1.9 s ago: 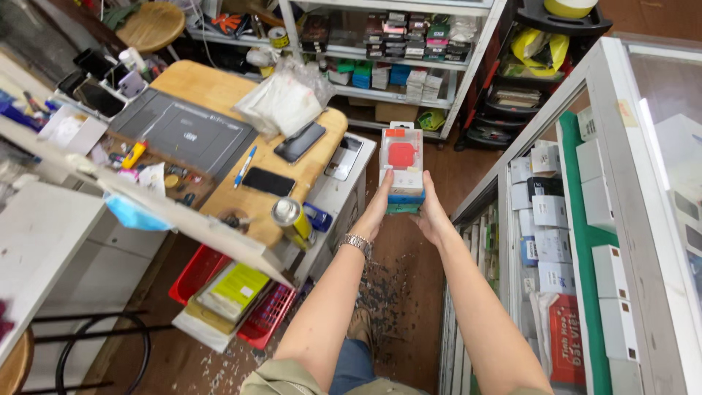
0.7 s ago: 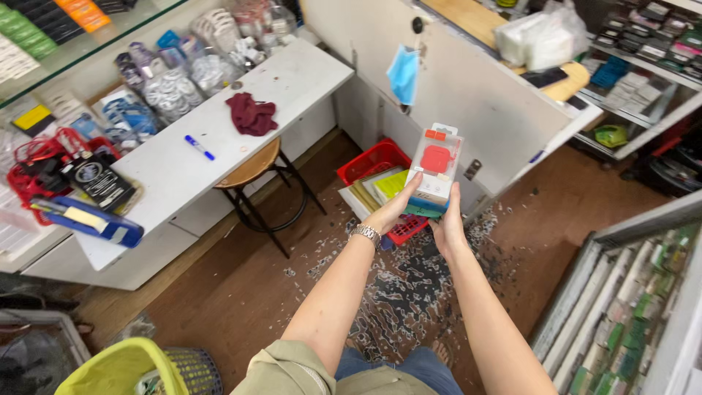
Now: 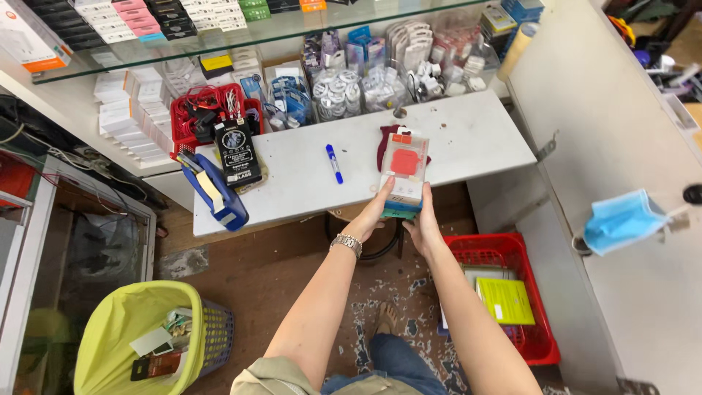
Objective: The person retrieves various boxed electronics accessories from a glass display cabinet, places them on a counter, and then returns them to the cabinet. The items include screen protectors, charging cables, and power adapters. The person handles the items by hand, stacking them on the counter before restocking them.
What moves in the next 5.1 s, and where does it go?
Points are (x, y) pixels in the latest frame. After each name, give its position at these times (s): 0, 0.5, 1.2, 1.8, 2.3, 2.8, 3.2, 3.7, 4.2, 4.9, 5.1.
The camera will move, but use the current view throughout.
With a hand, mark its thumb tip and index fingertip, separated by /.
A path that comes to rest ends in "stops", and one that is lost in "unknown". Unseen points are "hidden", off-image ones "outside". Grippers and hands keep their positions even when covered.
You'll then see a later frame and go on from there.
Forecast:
stack of red, blue and teal earbud case boxes: (404, 176) (358, 131) (349, 125) (349, 125) (349, 125) (349, 125) hidden hidden hidden hidden hidden
left hand: (390, 180)/(395, 185) (349, 131)/(353, 145) (326, 140)/(319, 149) (377, 148)/(376, 146) (461, 228)/(462, 218) outside outside outside outside outside outside
right hand: (429, 187)/(412, 190) (379, 132)/(368, 144) (375, 126)/(373, 133) (410, 140)/(401, 146) (482, 233)/(474, 227) outside outside outside outside outside outside

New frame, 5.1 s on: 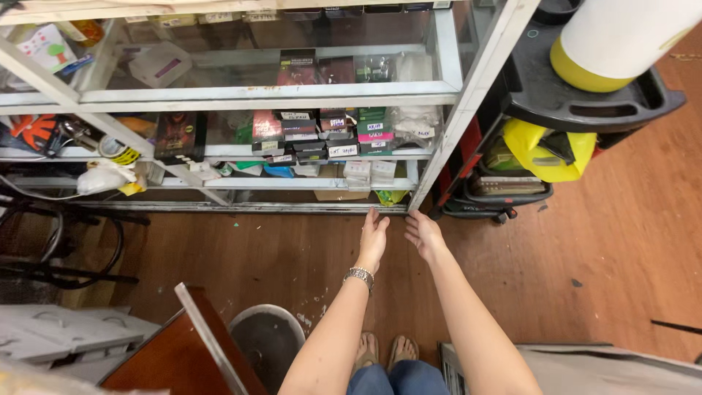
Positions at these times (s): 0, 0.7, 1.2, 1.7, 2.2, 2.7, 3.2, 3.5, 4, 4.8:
stack of white boxes with black earbud case on top: (383, 172) (384, 168) (386, 174) (388, 175) (389, 183) (391, 211) (381, 299) (357, 388) outside outside
left hand: (386, 217)/(372, 205) (385, 195)/(376, 187) (382, 195)/(370, 185) (374, 171)/(379, 176) (372, 185)/(380, 190) (365, 216)/(381, 215) (344, 307)/(367, 289) outside/(349, 363) outside unknown
right hand: (416, 210)/(411, 209) (392, 189)/(398, 181) (393, 193)/(398, 182) (404, 168)/(396, 175) (408, 181)/(398, 187) (419, 213)/(405, 211) (420, 299)/(398, 276) outside/(376, 344) outside unknown

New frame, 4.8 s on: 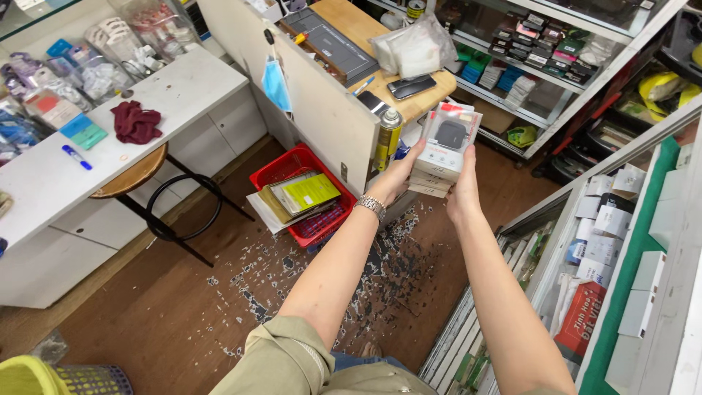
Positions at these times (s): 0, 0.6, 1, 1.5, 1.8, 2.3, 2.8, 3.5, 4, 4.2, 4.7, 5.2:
stack of red, blue and teal earbud case boxes: (64, 118) (64, 118) (64, 118) (64, 118) (64, 118) (64, 118) (64, 118) (77, 125) (59, 131) (47, 131) stops
stack of white boxes with black earbud case on top: (444, 149) (313, 180) (190, 155) (109, 92) (97, 70) (113, 83) (111, 88) (107, 106) (86, 112) (79, 114) stops
blue marker pen: (77, 157) (77, 157) (77, 157) (77, 157) (77, 157) (77, 157) (77, 157) (77, 157) (77, 157) (77, 157) (43, 193) (10, 184)
left hand: (422, 142)/(425, 160) (287, 174)/(316, 188) (162, 157)/(204, 170) (83, 96)/(119, 113) (80, 79)/(106, 99) (116, 89)/(107, 112) (102, 89)/(108, 114) (43, 125)/(64, 131) (39, 137)/(62, 140) (17, 139)/(29, 148) (61, 205)/(53, 199) (37, 185)/(28, 179)
right hand: (473, 149)/(448, 148) (338, 177)/(333, 171) (209, 147)/(207, 148) (122, 80)/(129, 97) (112, 56)/(114, 76) (133, 75)/(117, 86) (132, 79)/(124, 94) (106, 91)/(122, 108) (83, 92)/(100, 108) (88, 88)/(104, 105) (129, 143)/(135, 152) (116, 140)/(121, 148)

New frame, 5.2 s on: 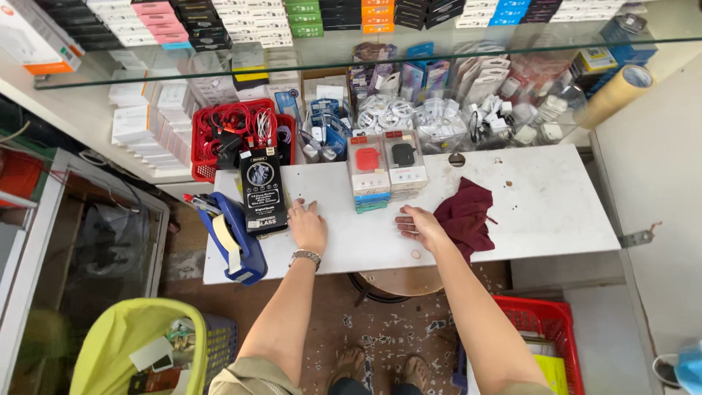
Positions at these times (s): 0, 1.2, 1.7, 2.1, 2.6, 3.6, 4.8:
left hand: (318, 218)/(315, 207) outside outside outside outside outside outside
right hand: (406, 209)/(400, 214) outside outside outside outside outside outside

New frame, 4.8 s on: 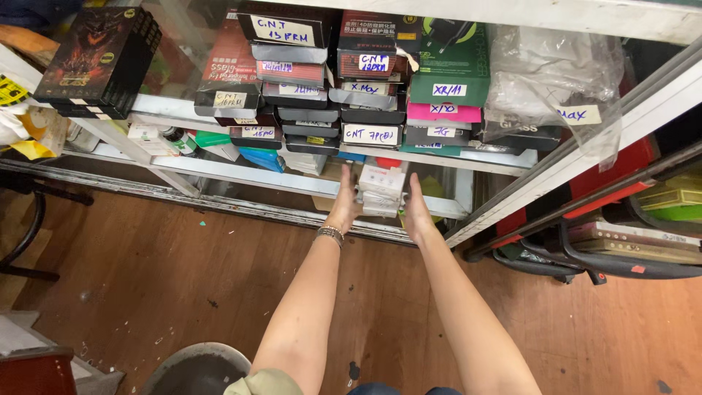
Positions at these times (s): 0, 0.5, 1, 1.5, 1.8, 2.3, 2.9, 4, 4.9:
stack of white boxes with red earbud case on top: (381, 188) (384, 207) (372, 248) outside hidden hidden hidden hidden hidden
left hand: (341, 167)/(355, 174) (352, 211)/(371, 213) (300, 290)/(351, 267) outside unknown
right hand: (415, 176)/(399, 183) (413, 214)/(391, 214) (436, 274)/(395, 255) outside unknown

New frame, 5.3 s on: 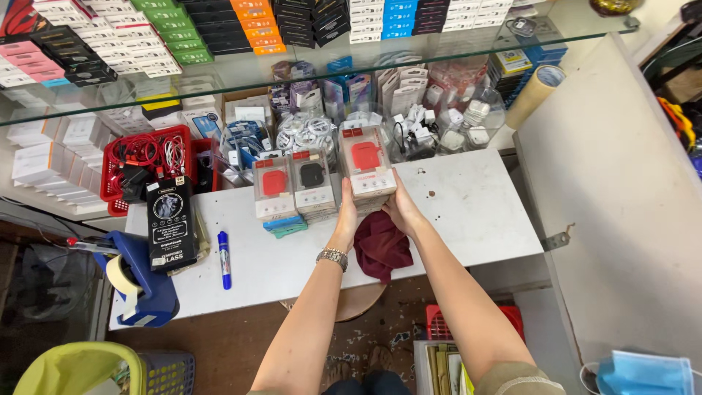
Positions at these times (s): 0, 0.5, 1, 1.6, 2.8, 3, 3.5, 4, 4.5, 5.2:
stack of white boxes with red earbud case on top: (366, 166) (352, 177) (358, 183) (358, 183) (358, 183) (358, 183) (358, 183) hidden hidden hidden
maroon cloth: (382, 245) (382, 245) (407, 231) (474, 255) (469, 239) (469, 239) (469, 239) (469, 239) hidden hidden
left hand: (345, 180)/(364, 181) (334, 203)/(344, 200) (382, 220)/(389, 219) (451, 233)/(451, 231) outside outside outside outside outside outside
right hand: (395, 171)/(373, 174) (379, 178)/(366, 185) (391, 250)/(395, 224) (457, 230)/(471, 224) outside outside outside outside outside outside

